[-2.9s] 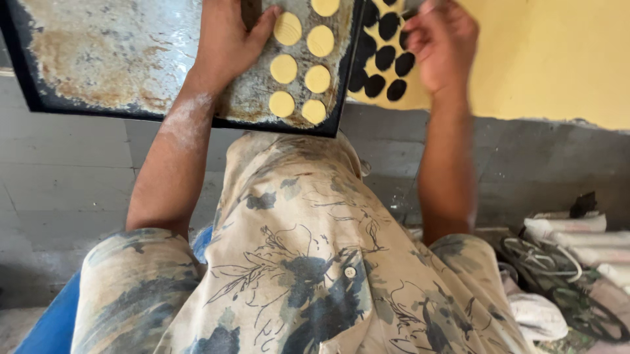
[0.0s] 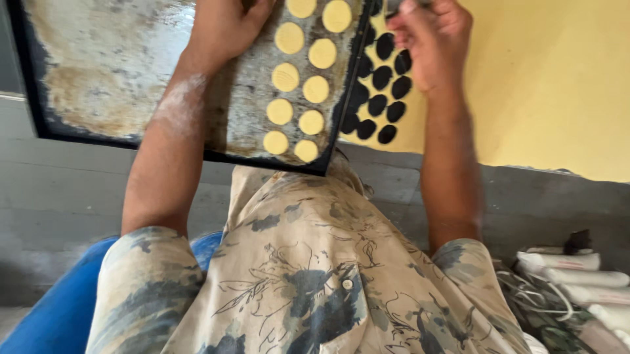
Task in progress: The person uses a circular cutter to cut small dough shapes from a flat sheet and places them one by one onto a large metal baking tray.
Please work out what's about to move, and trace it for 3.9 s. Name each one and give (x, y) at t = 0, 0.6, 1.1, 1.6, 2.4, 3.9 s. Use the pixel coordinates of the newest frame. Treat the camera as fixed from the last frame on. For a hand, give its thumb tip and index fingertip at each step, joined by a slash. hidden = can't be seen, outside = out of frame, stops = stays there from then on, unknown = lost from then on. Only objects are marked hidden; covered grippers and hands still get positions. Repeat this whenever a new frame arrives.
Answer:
metal circular cutter: (402, 5) (455, 34) hidden hidden (402, 15) hidden
round yellow dough disc: hidden (283, 8) (280, 9) (318, 42) stops
right hand: (413, 3)/(408, 6) (436, 33)/(437, 38) unknown

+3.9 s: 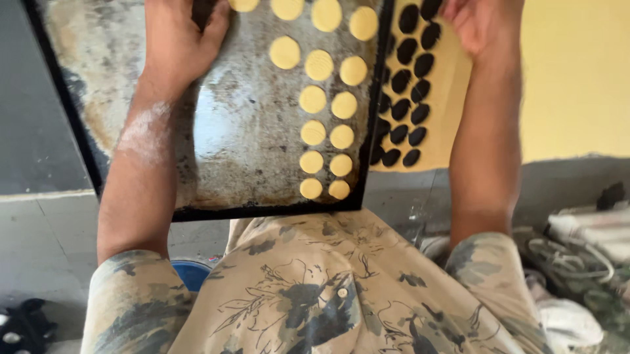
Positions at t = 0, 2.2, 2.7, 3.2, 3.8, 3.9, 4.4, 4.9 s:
metal circular cutter: hidden hidden hidden outside (459, 24) (461, 55) (454, 109) (410, 142)
left hand: (216, 13)/outside (203, 10)/outside (199, 20)/outside outside outside outside (259, 119)/(245, 89) (313, 169)/(311, 147)

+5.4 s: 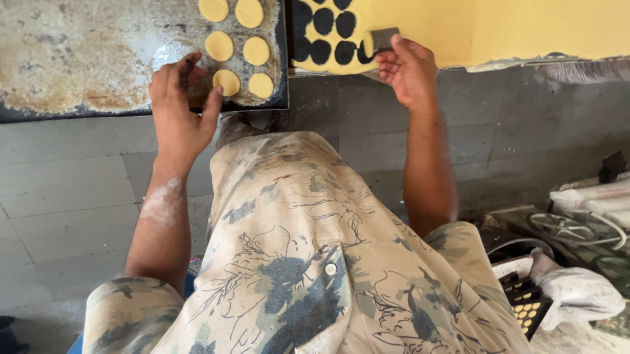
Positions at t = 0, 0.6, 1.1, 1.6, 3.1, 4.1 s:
metal circular cutter: (382, 40) (236, 91) (420, 34) (401, 23) hidden (400, 5)
round yellow dough disc: (368, 44) (212, 90) (234, 79) (235, 81) (245, 121) (245, 121)
round yellow dough disc: hidden hidden hidden hidden (225, 52) (239, 82)
left hand: (218, 91)/(198, 57) (206, 95)/(202, 60) (243, 89)/(238, 64) (243, 88)/(240, 69) (237, 64)/(229, 41) (230, 51)/(226, 24)
right hand: (396, 39)/(390, 44) (244, 110)/(248, 99) (410, 50)/(409, 52) (393, 28)/(396, 30) (398, 4)/(396, 23) (390, 12)/(392, 13)

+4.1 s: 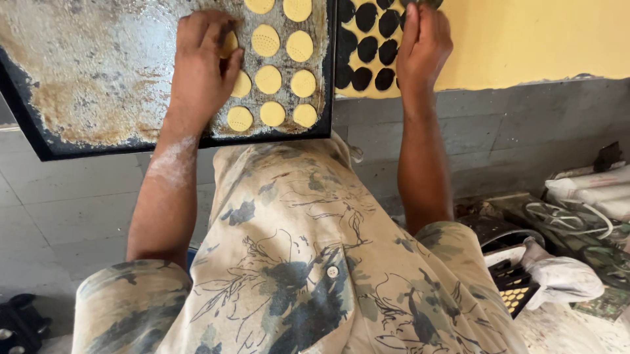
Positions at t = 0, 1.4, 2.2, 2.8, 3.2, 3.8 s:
metal circular cutter: (421, 3) hidden outside outside outside outside
round yellow dough disc: (227, 43) (246, 60) stops
round yellow dough disc: hidden (224, 17) (248, 18) stops
left hand: (236, 56)/(232, 28) (234, 42)/(210, 5) (220, 29)/outside outside unknown
right hand: (410, 11)/(411, 10) outside/(433, 6) outside outside outside outside

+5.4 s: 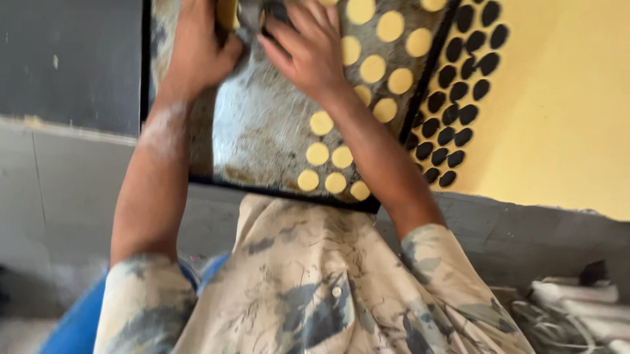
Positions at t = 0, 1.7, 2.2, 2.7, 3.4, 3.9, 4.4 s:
metal circular cutter: (268, 14) (298, 11) hidden hidden (317, 52) hidden hidden
round yellow dough disc: (227, 13) outside stops
round yellow dough disc: hidden (210, 11) (196, 1) outside stops
round yellow dough disc: hidden hidden hidden hidden (259, 70) (271, 56) (284, 48)
left hand: (232, 38)/(225, 6) (218, 31)/outside (200, 29)/outside (206, 45)/(196, 15) (270, 83)/(264, 45) (277, 67)/(280, 40) (233, 51)/(223, 24)
right hand: (268, 44)/(277, 29) (300, 33)/(315, 23) unknown

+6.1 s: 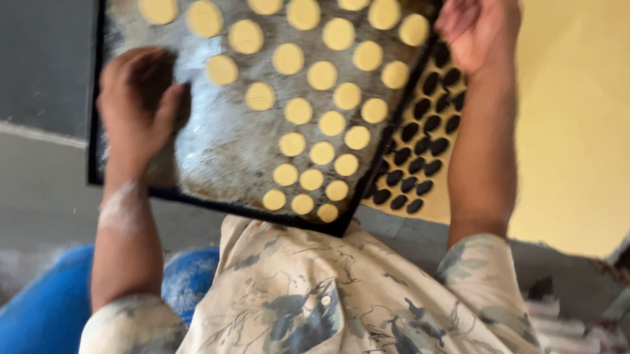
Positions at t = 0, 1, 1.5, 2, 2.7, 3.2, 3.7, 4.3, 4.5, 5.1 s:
metal circular cutter: hidden (432, 32) hidden hidden (301, 36) (448, 52) (422, 36) (390, 16) (256, 105) (320, 150)
round yellow dough disc: hidden (167, 66) (174, 71) (172, 82) (257, 152) (312, 147) (371, 140) stops
left hand: (178, 87)/(154, 59) (174, 83)/(167, 55) (184, 82)/(175, 55) (183, 83)/(162, 59) (245, 157)/(241, 137) (365, 187)/(367, 141) (252, 141)/(248, 116) (148, 111)/(134, 92) (130, 94)/(74, 64) (152, 103)/(129, 74)

